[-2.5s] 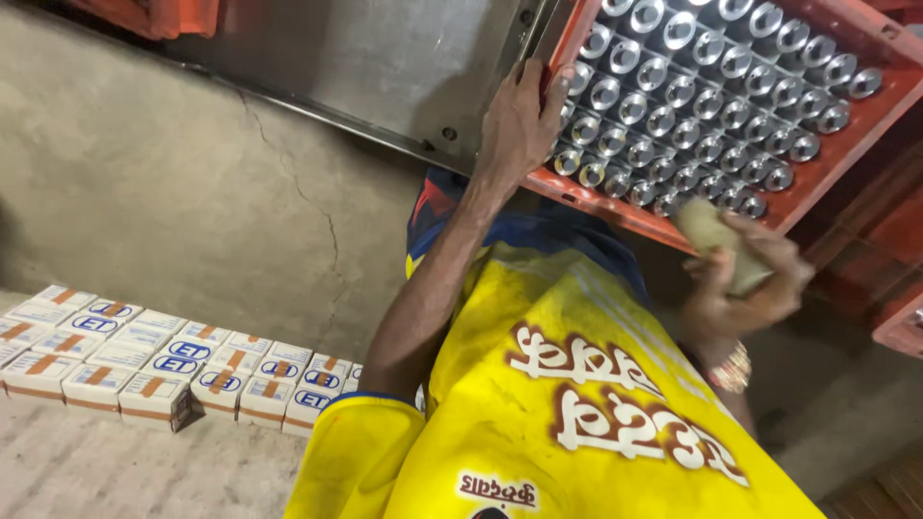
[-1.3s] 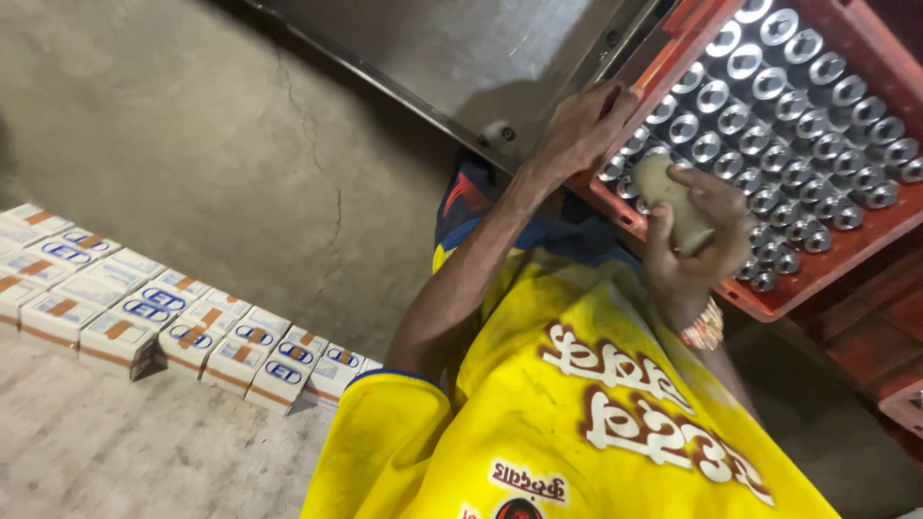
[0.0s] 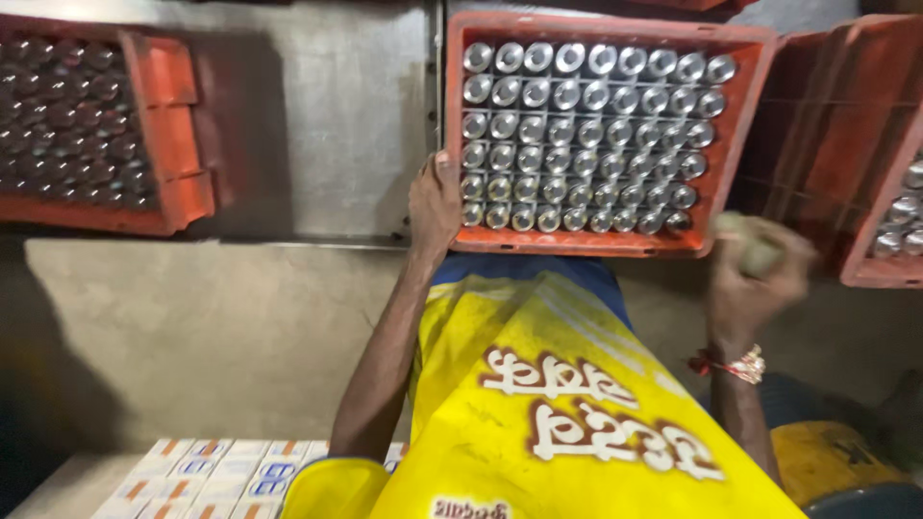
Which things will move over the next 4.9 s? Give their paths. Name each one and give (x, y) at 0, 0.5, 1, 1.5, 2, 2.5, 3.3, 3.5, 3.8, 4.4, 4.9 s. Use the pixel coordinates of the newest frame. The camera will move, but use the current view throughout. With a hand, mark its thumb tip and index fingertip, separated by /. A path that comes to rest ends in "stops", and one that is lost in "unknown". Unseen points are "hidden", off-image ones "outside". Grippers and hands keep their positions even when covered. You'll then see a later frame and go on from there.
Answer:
shiny metal cylinder: (477, 58) (477, 58) (477, 58) (433, 20) (461, 47) hidden hidden hidden (473, 52) stops
shiny metal cylinder: (509, 58) (509, 58) (509, 58) (532, 59) (554, 60) (506, 53) stops
shiny metal cylinder: (538, 56) (538, 56) (538, 56) (538, 56) (538, 56) (538, 56) (489, 59) (503, 42) hidden hidden hidden
shiny metal cylinder: (570, 58) (570, 58) (570, 58) (570, 58) (570, 58) (570, 58) (606, 80) (632, 86) (590, 57) hidden hidden
shiny metal cylinder: (632, 61) (632, 61) (632, 61) (632, 61) (632, 61) (632, 61) (632, 61) (629, 60) (626, 59) (620, 58) (666, 86)
left hand: (442, 157)/(449, 165) (440, 139)/(427, 127) (472, 85)/(456, 44) (491, 69)/(476, 31) (492, 54)/(463, 14) (491, 73)/(496, 38) (504, 83)/(503, 39) (532, 62)/(519, 18) (539, 63)/(541, 36) (573, 60)/(577, 51) (561, 54)/(596, 51)
right hand: (715, 230)/(734, 229) (855, 81)/(888, 64) (703, 45)/(712, 27) (529, 60)/(505, 33) (540, 73)/(562, 39) (572, 62)/(586, 48) (601, 90)/(618, 70) (598, 84)/(617, 65) (566, 69)/(596, 56) (592, 74)/(623, 43) (649, 80)/(661, 70)

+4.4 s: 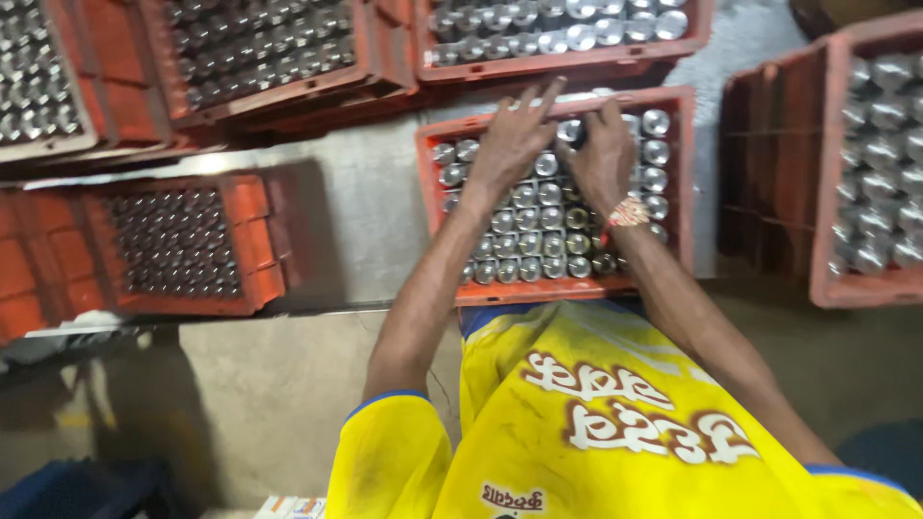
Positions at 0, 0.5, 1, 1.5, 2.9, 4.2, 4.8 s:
shiny metal cylinder: hidden hidden (492, 142) hidden hidden (550, 132) (550, 132)
shiny metal cylinder: (571, 131) (617, 146) hidden hidden hidden (578, 133) (578, 133)
shiny metal cylinder: (598, 128) (598, 128) hidden hidden (551, 115) (606, 125) (606, 125)
shiny metal cylinder: (629, 125) (629, 125) (629, 125) hidden (701, 160) (634, 122) (634, 122)
left hand: (544, 135)/(546, 128) (533, 133)/(563, 124) (516, 155)/(521, 125) (552, 149)/(553, 122) (573, 126)/(577, 113) (470, 193)/(447, 169) (471, 193)/(443, 166)
right hand: (562, 144)/(581, 115) (608, 141)/(622, 129) (568, 146)/(584, 118) (604, 152)/(612, 129) (680, 147)/(690, 119) (664, 144)/(689, 114) (500, 188)/(507, 167)

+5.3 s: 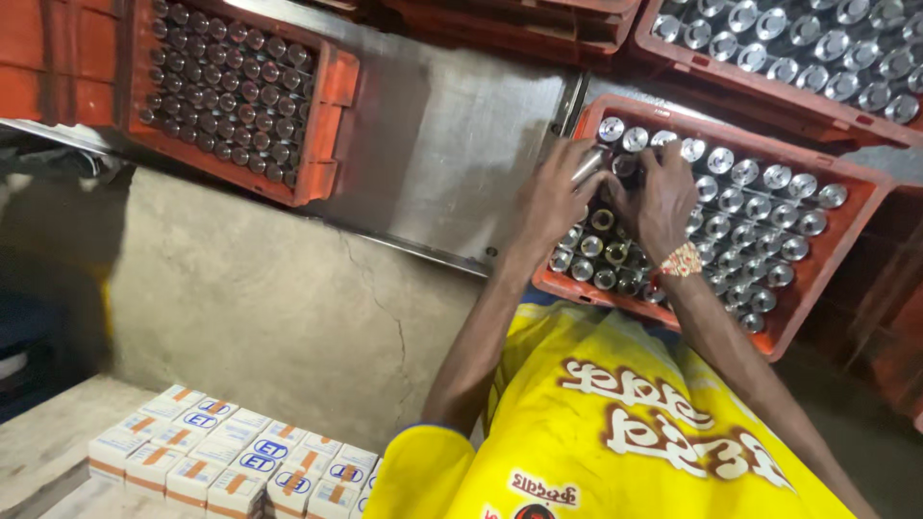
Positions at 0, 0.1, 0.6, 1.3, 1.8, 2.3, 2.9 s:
shiny metal cylinder: (625, 166) (625, 167) (654, 179) hidden hidden hidden (607, 161)
left hand: (599, 177)/(589, 142) (599, 178)/(602, 148) (595, 170)/(610, 140) (585, 164)/(587, 119) (638, 179)/(651, 162) (651, 186)/(659, 154) (697, 173)/(710, 163)
right hand: (608, 175)/(640, 161) (610, 173)/(640, 165) (646, 181)/(667, 163) (661, 174)/(671, 163) (663, 194)/(698, 188) (657, 203)/(683, 174) (690, 201)/(732, 183)

